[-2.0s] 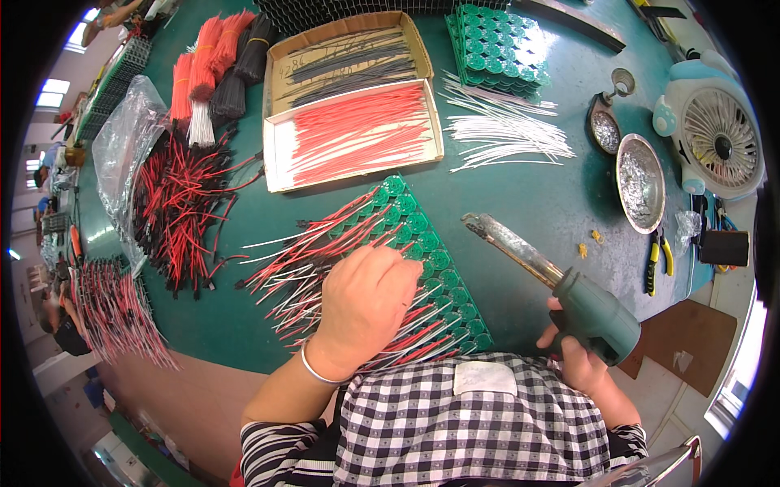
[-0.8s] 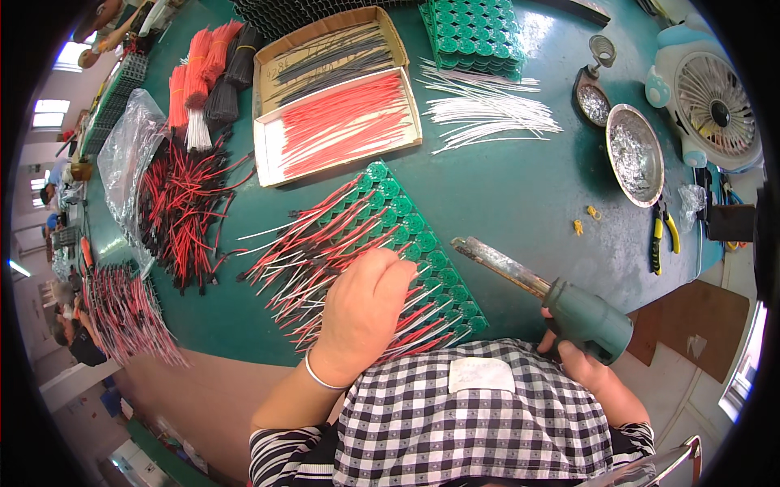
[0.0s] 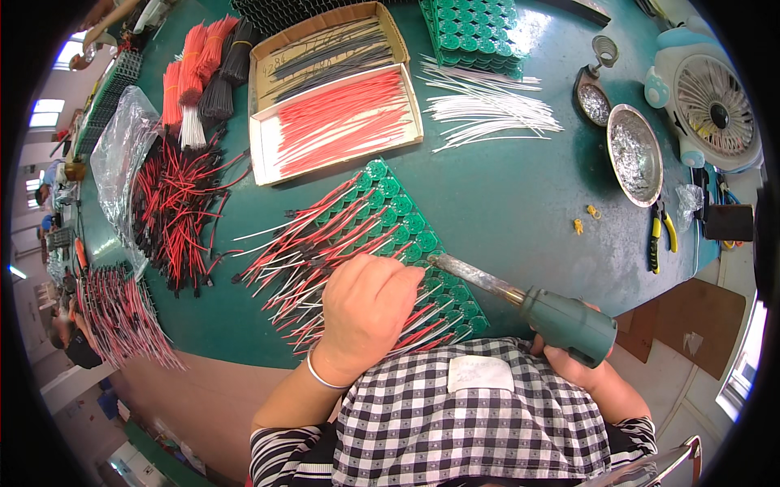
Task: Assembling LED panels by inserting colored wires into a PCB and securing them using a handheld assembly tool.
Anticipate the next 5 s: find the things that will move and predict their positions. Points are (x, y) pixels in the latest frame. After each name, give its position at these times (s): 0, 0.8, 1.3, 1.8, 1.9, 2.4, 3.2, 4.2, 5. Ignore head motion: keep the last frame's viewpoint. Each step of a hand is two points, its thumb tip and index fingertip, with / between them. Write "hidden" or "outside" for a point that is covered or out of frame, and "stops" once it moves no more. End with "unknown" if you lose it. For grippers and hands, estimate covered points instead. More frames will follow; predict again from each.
green soldering gun: (542, 309) (556, 306) (543, 309) (537, 309) (548, 307) (584, 271) (587, 272) (595, 264) (584, 273)
red and black connector wire: (235, 159) (235, 159) (235, 159) (235, 159) (235, 159) (235, 159) (231, 162) (227, 216) hidden
left hand: (408, 281)/(415, 274) (408, 280)/(417, 272) (405, 278)/(412, 270) (408, 278)/(416, 269) (408, 277)/(417, 269) (369, 261)/(367, 248) (236, 184)/(229, 170) (227, 197)/(221, 180) (436, 309)/(420, 257)
right hand: (540, 350)/(533, 320) (546, 342)/(539, 324) (541, 353)/(533, 320) (542, 346)/(532, 327) (546, 347)/(536, 330) (574, 325)/(569, 277) (577, 320)/(565, 278) (587, 316)/(577, 271) (578, 323)/(577, 273)

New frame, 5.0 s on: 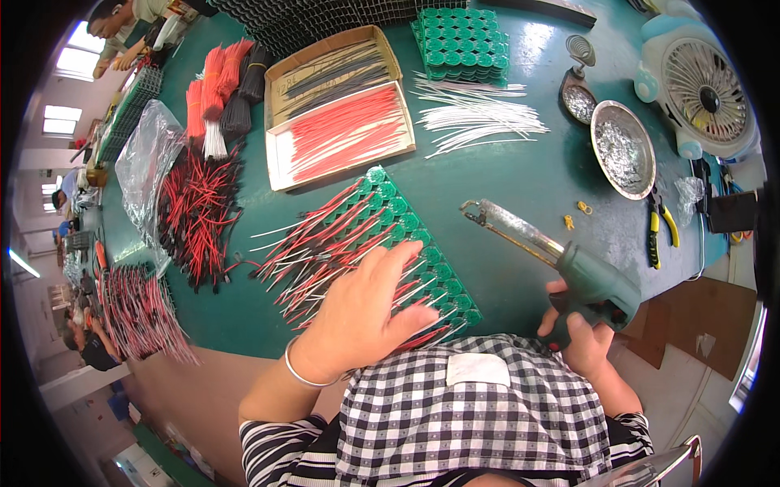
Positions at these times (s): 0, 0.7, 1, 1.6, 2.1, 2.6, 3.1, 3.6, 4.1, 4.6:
green soldering gun: (576, 268) (559, 317) (544, 319) (536, 320) (553, 314) (540, 318) (572, 306) (575, 303) (570, 294) (554, 319)
left hand: (429, 299)/(416, 252) (414, 295)/(423, 284) (413, 295)/(422, 283) (413, 295)/(421, 282) (415, 290)/(418, 284) (418, 285)/(417, 285) (418, 284)/(417, 285) (392, 299)/(397, 274) (359, 288)/(371, 261) (420, 295)/(426, 289)
right hand: (572, 316)/(571, 269) (553, 355)/(545, 336) (545, 352)/(534, 338) (533, 353)/(533, 336) (549, 348)/(538, 329) (539, 352)/(531, 335) (554, 350)/(545, 315) (563, 351)/(560, 309) (561, 340)/(559, 297) (547, 354)/(539, 330)

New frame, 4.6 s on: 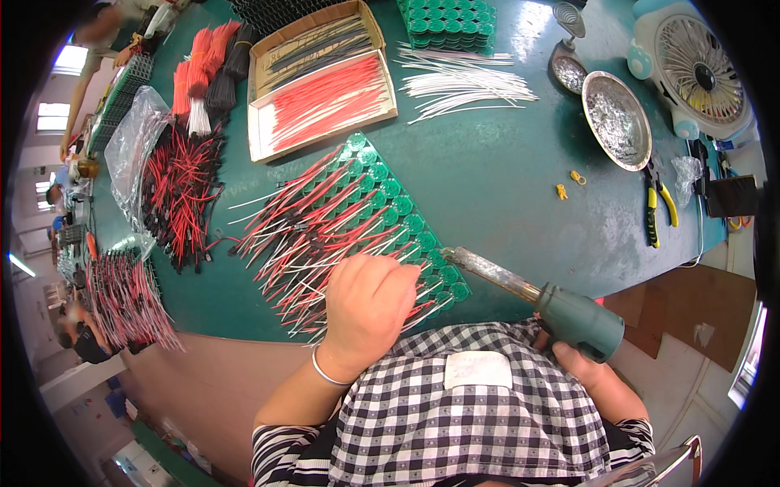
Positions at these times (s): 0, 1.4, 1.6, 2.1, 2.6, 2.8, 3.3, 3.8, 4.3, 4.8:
green soldering gun: (556, 307) (541, 310) (555, 307) (549, 310) (540, 310) (546, 309) (592, 261) (594, 253) (596, 255) (591, 265)
red and black connector wire: (224, 239) (224, 239) (224, 239) (224, 239) (224, 239) (224, 239) (224, 239) (233, 237) (218, 196) (118, 179)
left hand: (407, 279)/(413, 271) (409, 282)/(417, 275) (409, 281)/(417, 274) (406, 276)/(411, 272) (406, 276)/(412, 272) (408, 275)/(414, 270) (391, 273)/(385, 264) (227, 235)/(223, 233) (212, 198)/(210, 190) (104, 174)/(109, 167)
right hand: (548, 346)/(540, 319) (545, 343)/(535, 325) (547, 344)/(538, 327) (547, 346)/(537, 328) (540, 354)/(537, 318) (549, 342)/(540, 316) (582, 313)/(583, 262) (585, 307)/(582, 258) (586, 308)/(585, 258) (582, 318)/(579, 269)

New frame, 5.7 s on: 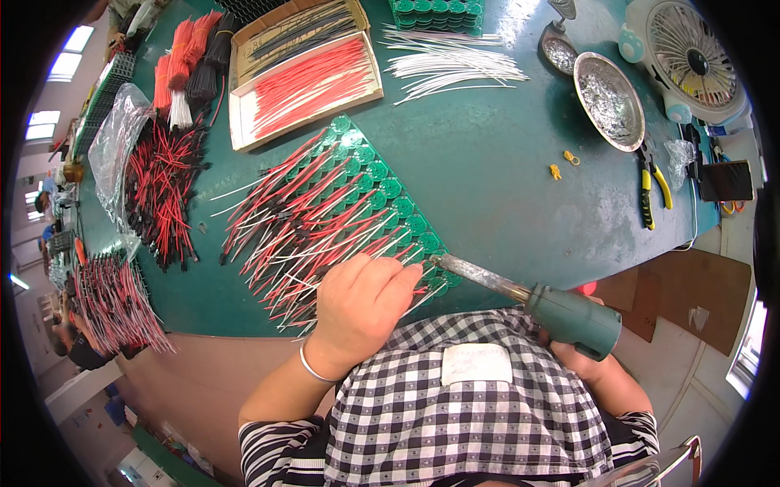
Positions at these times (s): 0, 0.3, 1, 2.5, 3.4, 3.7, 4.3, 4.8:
green soldering gun: (547, 306) (546, 305) (560, 300) (564, 300) (547, 299) (539, 301) (692, 217) (584, 296)
left hand: (399, 290)/(414, 269) (400, 291)/(414, 271) (401, 289)/(414, 271) (400, 275)/(409, 271) (405, 277)/(412, 274) (405, 277)/(412, 274) (404, 277)/(411, 272) (413, 297)/(423, 284)
right hand: (548, 338)/(542, 325) (548, 339)/(541, 322) (554, 340)/(544, 323) (555, 342)/(547, 321) (548, 341)/(542, 308) (544, 341)/(539, 313) (678, 256)/(685, 231) (572, 338)/(564, 310)

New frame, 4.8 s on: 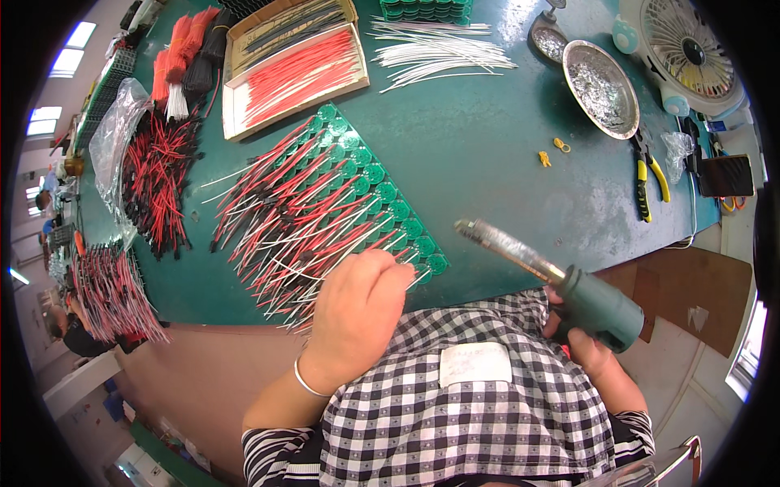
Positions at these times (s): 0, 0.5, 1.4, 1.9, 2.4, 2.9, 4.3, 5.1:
green soldering gun: (578, 289) (546, 307) (544, 310) (556, 302) (543, 306) (576, 283) (660, 122) outside
small bunch of red wires: hidden hidden hidden hidden hidden hidden (332, 58) (424, 135)
left hand: (397, 285)/(407, 271) (405, 288)/(416, 277) (409, 282)/(416, 277) (407, 282)/(414, 280) (407, 281)/(413, 278) (408, 281)/(415, 276) (325, 64)/(323, 57) (375, 144)/(402, 131)
right hand: (565, 332)/(556, 303) (546, 345)/(542, 325) (548, 339)/(539, 323) (557, 345)/(551, 312) (545, 349)/(544, 316) (567, 335)/(563, 294) (649, 168)/(649, 132) (502, 75)/(493, 39)

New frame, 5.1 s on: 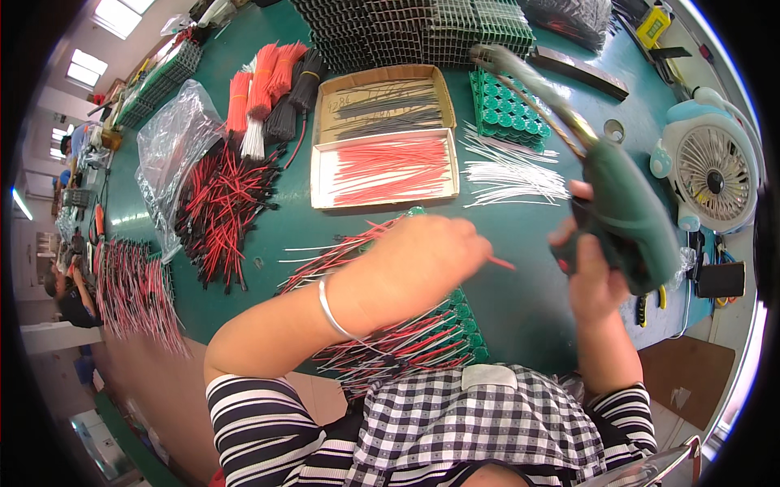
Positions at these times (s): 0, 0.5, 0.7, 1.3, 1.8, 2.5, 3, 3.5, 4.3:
green soldering gun: (606, 177) (488, 133) (536, 157) (619, 252) (549, 309) (533, 313) (536, 315) (552, 305) (549, 325)
small bunch of red wires: (497, 261) (488, 258) (424, 242) (390, 259) (404, 255) (335, 237) (337, 236) (335, 236) (401, 255)
left hand: (458, 259)/(481, 252) (480, 286)/(479, 274) (402, 259)/(417, 241) (373, 274)/(385, 263) (397, 269)/(404, 263) (401, 266)/(408, 256) (399, 267)/(408, 257) (399, 264)/(407, 256) (408, 278)/(413, 270)
right hand: (568, 238)/(570, 202) (479, 206)/(476, 178) (543, 205)/(545, 157) (627, 315)/(607, 267) (546, 359)/(536, 327) (528, 368)/(524, 337) (530, 366)/(527, 341) (545, 353)/(537, 329) (544, 367)/(536, 343)

